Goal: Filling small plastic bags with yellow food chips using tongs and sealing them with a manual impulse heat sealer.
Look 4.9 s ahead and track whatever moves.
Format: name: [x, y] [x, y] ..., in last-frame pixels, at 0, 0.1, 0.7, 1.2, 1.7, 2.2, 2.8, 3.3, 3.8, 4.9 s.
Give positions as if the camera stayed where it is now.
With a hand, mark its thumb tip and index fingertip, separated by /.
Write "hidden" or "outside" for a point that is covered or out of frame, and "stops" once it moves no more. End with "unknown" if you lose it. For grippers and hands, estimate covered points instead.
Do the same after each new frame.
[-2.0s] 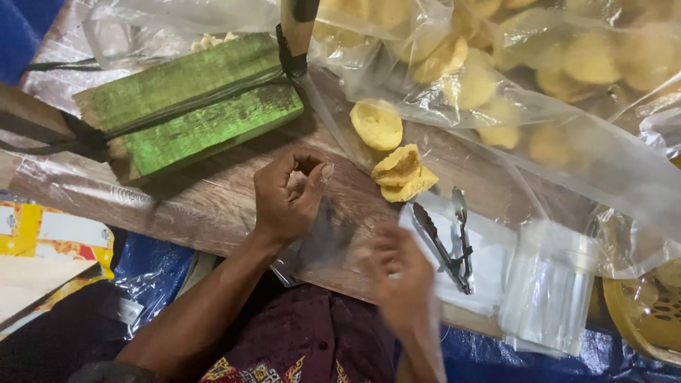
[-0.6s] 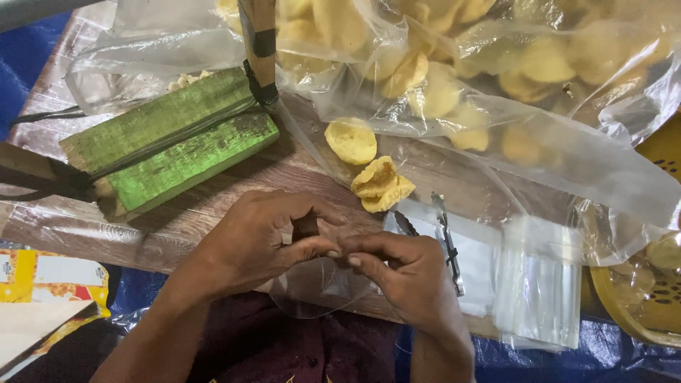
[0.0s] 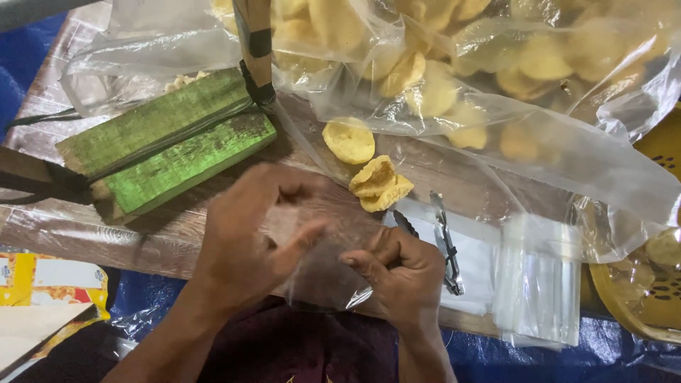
small clear plastic bag: [319, 259] [318, 249] [321, 249] [326, 223] [316, 213] [331, 237] [320, 234] [309, 231] [303, 232] [298, 201]
black-tipped metal tongs: [438, 244] [438, 244] [438, 244] [438, 244] [438, 244] [438, 244] [409, 212] [361, 165] [371, 159] [421, 266]
round yellow chip: [349, 140] [349, 140] [349, 140] [349, 140] [349, 140] [349, 140] [349, 140] [341, 138] [352, 136] [380, 233]
left hand: [329, 225]/[317, 186] [342, 253]/[326, 202] [330, 243]/[328, 199] [340, 266]/[348, 240] [350, 270]/[345, 267] [342, 241]/[351, 219] [309, 233]/[343, 202] [298, 233]/[318, 201] [301, 224]/[317, 204] [342, 235]/[362, 192]
right hand: [349, 260]/[382, 278] [347, 260]/[374, 280] [333, 255]/[354, 272] [350, 233]/[351, 218] [354, 240]/[360, 223] [418, 267]/[462, 235] [403, 236]/[422, 200] [359, 190]/[376, 180] [374, 176]/[391, 166] [432, 284]/[423, 264]

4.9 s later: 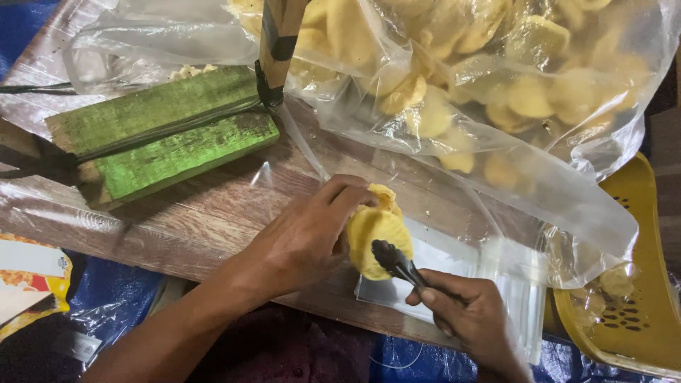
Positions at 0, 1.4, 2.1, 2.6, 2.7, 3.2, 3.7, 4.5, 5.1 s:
small clear plastic bag: [309, 207] [329, 221] [304, 216] [298, 211] [297, 209] [291, 192] [292, 181] [306, 187] [317, 193]
black-tipped metal tongs: [415, 277] [352, 243] [361, 277] [443, 224] [434, 218] [458, 213] [434, 301] [397, 267] [397, 249]
round yellow chip: [379, 243] [332, 223] [298, 213] [294, 207] [294, 207] [295, 186] [292, 171] [307, 183] [310, 183]
curled yellow chip: [382, 196] [382, 196] [382, 196] [382, 196] [376, 200] [411, 174] [394, 253] [359, 223] [360, 218]
left hand: [349, 243]/[372, 203] [378, 304]/[399, 291] [313, 202]/[289, 170] [292, 201]/[297, 157] [289, 202]/[298, 157] [267, 167]/[294, 147] [268, 155]/[286, 128] [291, 180]/[307, 150] [301, 183]/[319, 183]
right hand: [425, 295]/[415, 275] [373, 278]/[372, 297] [365, 291]/[375, 254] [447, 240]/[447, 222] [439, 236]/[444, 214] [455, 231]/[469, 207] [435, 323]/[439, 293] [393, 289]/[404, 264] [408, 256]/[420, 248]

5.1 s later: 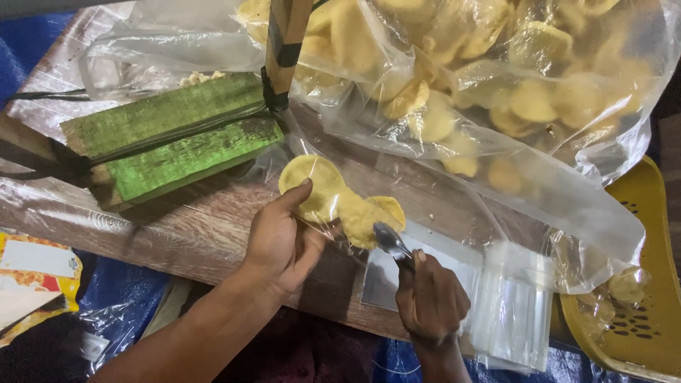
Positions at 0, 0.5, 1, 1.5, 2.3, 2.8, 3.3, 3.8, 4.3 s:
small clear plastic bag: [319, 197] [316, 181] [309, 181] [320, 196] [303, 194] [317, 209] [310, 192] [325, 199] [325, 194]
black-tipped metal tongs: [398, 252] [400, 251] [388, 257] [385, 248] [440, 274] [429, 245] [436, 252] [448, 315] [442, 340]
round yellow chip: [312, 187] [307, 171] [302, 169] [308, 181] [286, 181] [306, 191] [295, 175] [302, 169] [307, 170]
curled yellow chip: [362, 221] [360, 213] [357, 207] [340, 207] [313, 187] [322, 200] [312, 184] [330, 183] [332, 189]
oval yellow chip: [387, 212] [387, 212] [387, 212] [387, 212] [387, 212] [387, 212] [401, 201] [419, 257] [406, 281]
left hand: [304, 187]/[321, 187] [273, 170]/[302, 139] [245, 156]/[304, 129] [325, 168]/[325, 162] [290, 172]/[291, 151] [297, 177]/[313, 167] [220, 152]/[306, 149] [285, 151]/[315, 149] [281, 149]/[310, 153]
right hand: [409, 260]/[421, 251] [399, 254]/[421, 245] [372, 266]/[388, 247] [382, 261]/[403, 249] [438, 303]/[444, 271] [440, 264]/[445, 235] [437, 271]/[441, 245] [462, 335]/[441, 315] [454, 354]/[424, 347]

